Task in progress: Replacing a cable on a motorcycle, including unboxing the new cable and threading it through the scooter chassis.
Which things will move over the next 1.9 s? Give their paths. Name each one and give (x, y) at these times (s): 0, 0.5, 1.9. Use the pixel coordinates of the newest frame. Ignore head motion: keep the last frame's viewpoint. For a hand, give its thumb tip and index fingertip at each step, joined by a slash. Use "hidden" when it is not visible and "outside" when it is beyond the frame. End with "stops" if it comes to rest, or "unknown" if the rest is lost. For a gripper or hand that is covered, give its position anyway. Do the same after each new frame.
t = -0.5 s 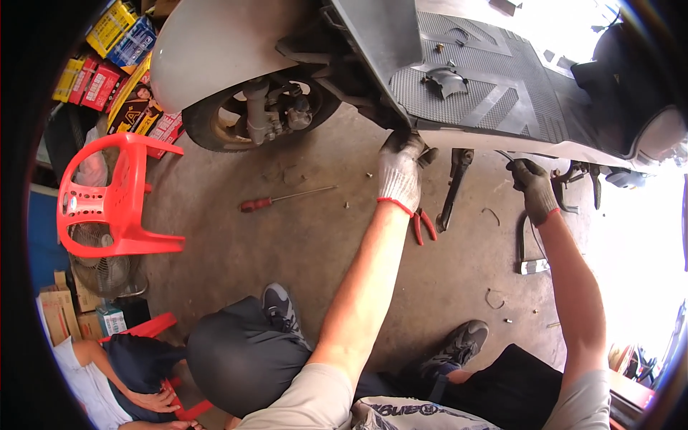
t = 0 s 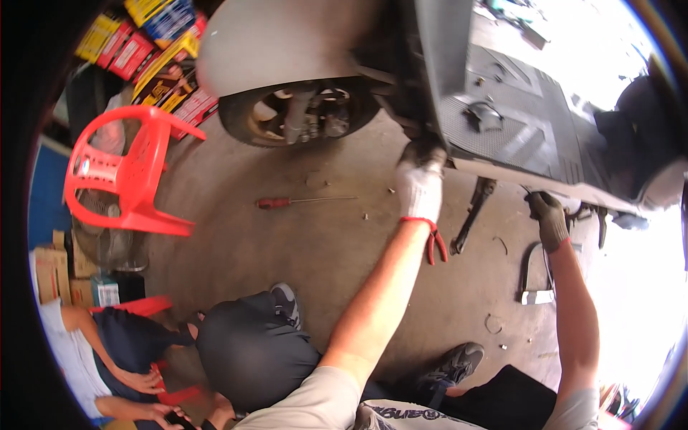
left hand: (438, 147)/(432, 142) (446, 141)/(444, 141) (446, 155)/(447, 161)

